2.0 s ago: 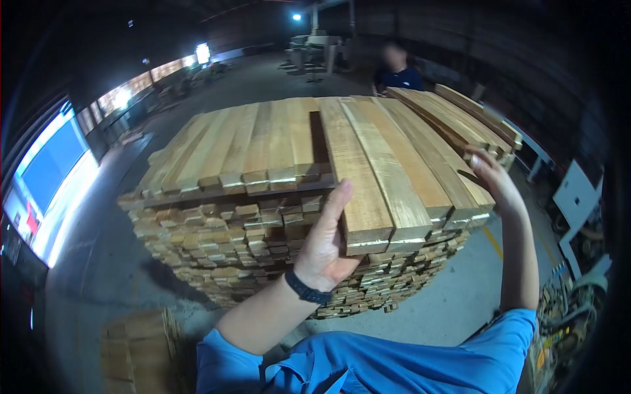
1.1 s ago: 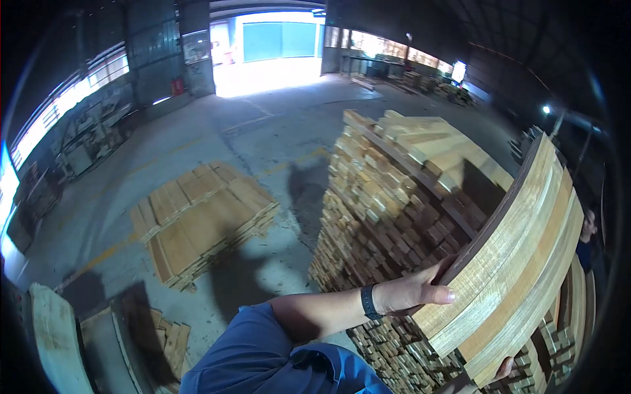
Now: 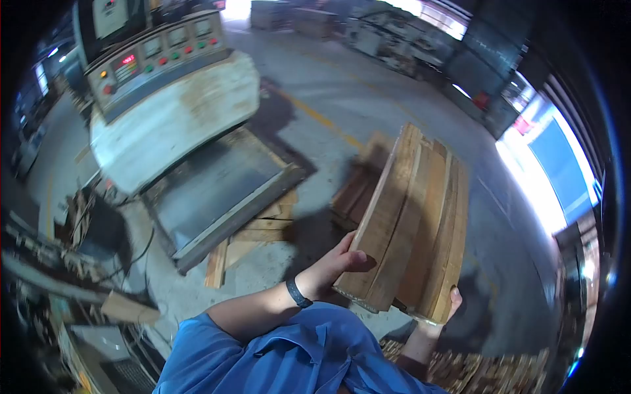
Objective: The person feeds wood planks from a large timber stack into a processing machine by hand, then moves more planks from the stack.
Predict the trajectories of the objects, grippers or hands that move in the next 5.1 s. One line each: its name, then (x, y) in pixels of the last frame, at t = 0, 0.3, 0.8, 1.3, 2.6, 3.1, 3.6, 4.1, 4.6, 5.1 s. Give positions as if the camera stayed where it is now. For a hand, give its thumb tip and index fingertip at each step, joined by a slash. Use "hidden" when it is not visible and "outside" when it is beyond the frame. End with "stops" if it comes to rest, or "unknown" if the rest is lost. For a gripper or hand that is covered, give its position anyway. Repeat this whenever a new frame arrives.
wooden plank: (383, 212) (280, 198) (187, 223) stops
wooden plank: (405, 222) (304, 198) (198, 217) (197, 218) (202, 208) stops
wooden plank: (427, 227) (326, 191) (211, 207) (209, 210) (211, 197) stops
wooden plank: (445, 234) (335, 182) (201, 190) (207, 194) (210, 177) (217, 182) (226, 176) (224, 169) (226, 167) (226, 159)
wooden plank: (457, 236) (362, 183) (228, 191) (227, 194) (227, 179) (236, 181) (247, 178) (247, 171) (242, 162) (244, 164)
left hand: (366, 255)/(372, 234) (277, 237)/(283, 221) (197, 251)/(204, 246) (198, 253)/(204, 256) (110, 158)/(160, 110) (79, 181)/(118, 126) (212, 194)/(223, 196) (257, 205)/(239, 211) (257, 201)/(251, 208) (258, 195)/(257, 200)
right hand: (458, 291)/(444, 266) (390, 216)/(368, 206) (248, 206)/(243, 212) (240, 216)/(249, 220) (243, 203)/(254, 205) (250, 200)/(256, 203) (259, 194)/(268, 199) (267, 194)/(274, 193) (263, 200)/(262, 184) (259, 221)/(259, 197)

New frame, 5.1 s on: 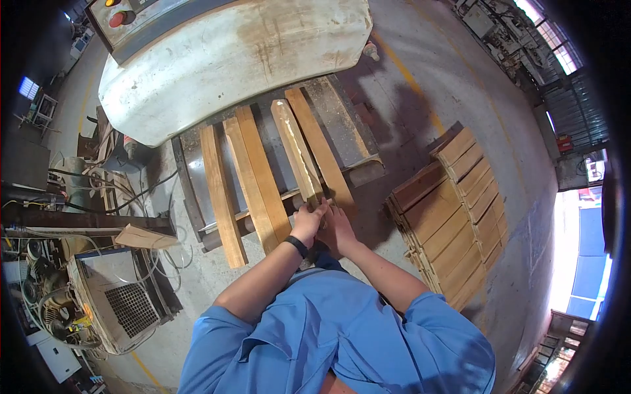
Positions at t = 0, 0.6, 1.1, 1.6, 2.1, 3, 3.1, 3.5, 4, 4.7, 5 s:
wooden plank: (247, 185) (247, 185) (247, 185) (247, 185) (247, 185) (245, 187) (244, 188) (244, 195) (246, 198) (235, 199) (237, 194)
wooden plank: (262, 172) (262, 172) (262, 172) (262, 172) (262, 172) (263, 172) (261, 172) (271, 178) (296, 177) (309, 179) (315, 159)
wooden plank: (297, 155) (281, 156) (280, 141) (275, 129) (260, 120) (250, 109) (250, 109) (250, 109) hidden hidden hidden
wooden plank: (319, 150) (316, 146) (299, 138) (290, 120) (270, 109) (247, 113) (247, 113) (247, 113) (247, 113) hidden hidden
left hand: (325, 204)/(320, 202) (324, 233)/(310, 200) (311, 212)/(304, 183) (287, 223)/(273, 203) (266, 227)/(253, 209) (269, 222)/(263, 226) (272, 229)/(267, 231) (269, 232)/(266, 230) (241, 231)/(273, 222) (242, 231)/(260, 219) (235, 233)/(248, 222)
right hand: (315, 231)/(324, 200) (340, 200)/(340, 183) (327, 217)/(317, 193) (294, 171)/(287, 143) (282, 150)/(275, 123) (276, 216)/(286, 209) (278, 225)/(287, 218) (287, 228)/(299, 218) (329, 213)/(307, 218) (338, 212)/(318, 221) (327, 220)/(336, 196)

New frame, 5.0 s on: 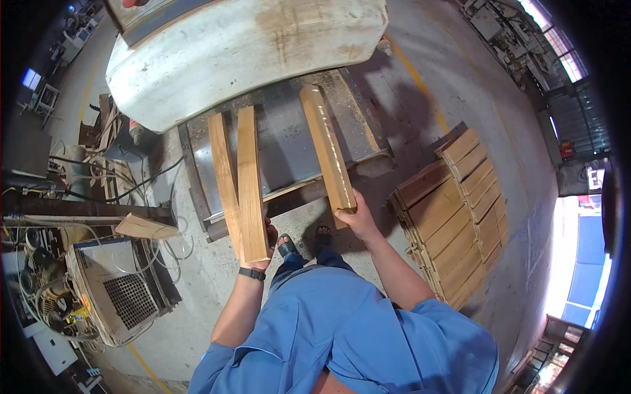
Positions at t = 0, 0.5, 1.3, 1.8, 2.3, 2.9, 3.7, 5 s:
wooden plank: (224, 182) (224, 182) (224, 182) (224, 182) (228, 183) (235, 183) (247, 142) (252, 91)
wooden plank: (249, 182) (269, 177) (285, 160) (288, 128) (270, 105) (260, 97) (260, 97) hidden
wooden plank: (328, 150) (325, 152) (311, 152) (306, 125) (293, 101) (294, 95) stops
left hand: (244, 223)/(257, 212) (271, 216)/(275, 213) (293, 201)/(288, 195) (289, 174)/(280, 165) (238, 230)/(233, 231) (240, 232)/(254, 223) (242, 231)/(260, 229) (351, 225)/(354, 219)
right hand: (338, 212)/(348, 188) (350, 197)/(357, 188) (334, 225)/(334, 200) (316, 191)/(311, 166) (299, 139)/(293, 116) (239, 197)/(239, 201) (264, 193)/(256, 166) (324, 206)/(313, 189)

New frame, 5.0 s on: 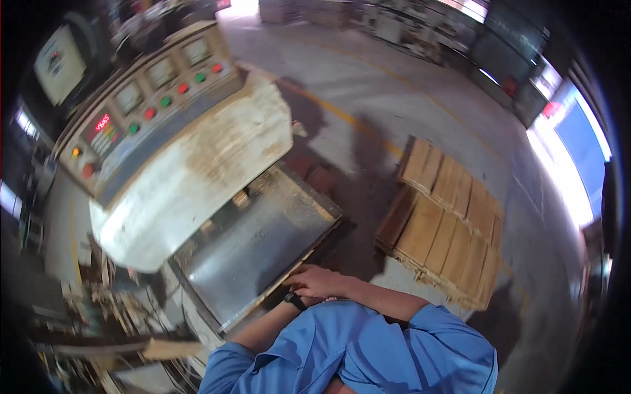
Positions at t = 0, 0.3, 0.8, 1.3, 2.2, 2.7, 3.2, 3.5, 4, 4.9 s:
left hand: (334, 295)/(335, 289) (329, 304)/(330, 298) (362, 335)/(363, 329) outside unknown
right hand: (299, 293)/(286, 283) (297, 294)/(282, 288) (352, 323)/(358, 307) outside unknown

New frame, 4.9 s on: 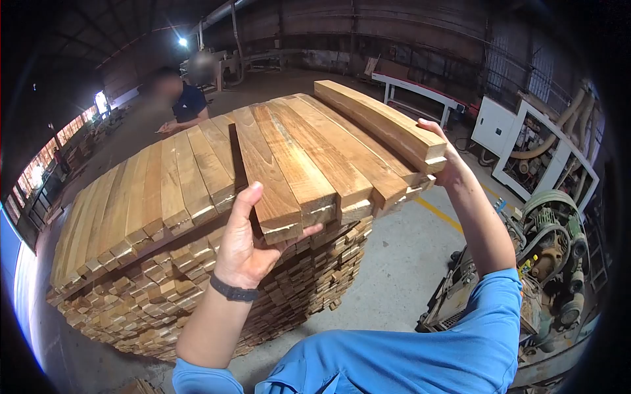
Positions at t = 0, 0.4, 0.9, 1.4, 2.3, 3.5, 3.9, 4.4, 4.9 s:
bundle of wooden planks: (306, 158) (300, 163) (312, 161) (311, 213) outside hidden hidden hidden hidden
wooden plank: (386, 144) (382, 148) (387, 148) (393, 173) outside hidden hidden hidden hidden
wooden plank: (380, 120) (378, 122) (389, 131) (396, 150) outside hidden hidden hidden hidden
wooden plank: (363, 140) (360, 143) (364, 148) (370, 173) outside hidden hidden hidden hidden
left hand: (256, 180)/(287, 175) (240, 156)/(272, 156) (265, 191)/(281, 178) (289, 276)/(304, 248) unknown
right hand: (424, 115)/(399, 132) (409, 105)/(380, 120) (416, 134)/(381, 135) (427, 167)/(394, 164) (232, 280)/(199, 320) unknown

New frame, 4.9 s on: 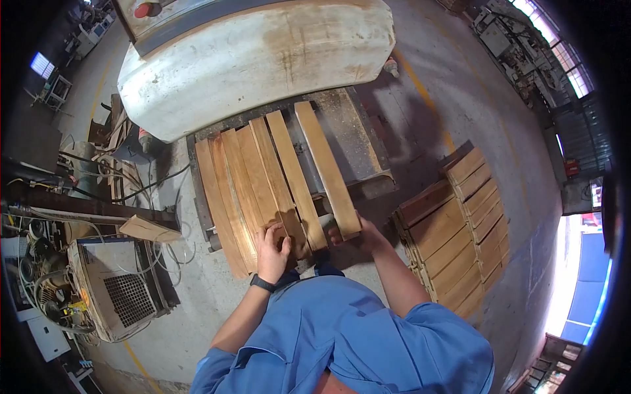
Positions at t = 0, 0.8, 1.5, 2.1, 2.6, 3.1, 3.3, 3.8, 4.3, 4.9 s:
wooden plank: (327, 167) (330, 156) (321, 157) (298, 118) (284, 104) (284, 104) (284, 104) (284, 104) hidden hidden
wooden plank: (295, 179) (295, 179) (295, 179) (295, 179) (306, 174) (294, 162) (289, 160) (272, 120) stops
wooden plank: (276, 185) (276, 185) (276, 185) (276, 185) (276, 185) (276, 185) (276, 185) (276, 185) (279, 181) (328, 178)
left hand: (287, 239)/(280, 226) (281, 242)/(277, 230) (273, 239)/(270, 228) (261, 240)/(257, 230) (270, 240)/(268, 230) (265, 245)/(262, 235) (256, 245)/(254, 235) (256, 244)/(248, 229) (274, 252)/(263, 220) (286, 258)/(271, 236)
right hand: (354, 209)/(335, 218) (352, 208)/(358, 201) (350, 232)/(344, 212) (312, 155)/(318, 137) (336, 209)/(313, 224) (310, 227)/(322, 197) (325, 229)/(312, 205) (295, 202)/(303, 189) (290, 237)/(312, 219) (357, 237)/(367, 215)

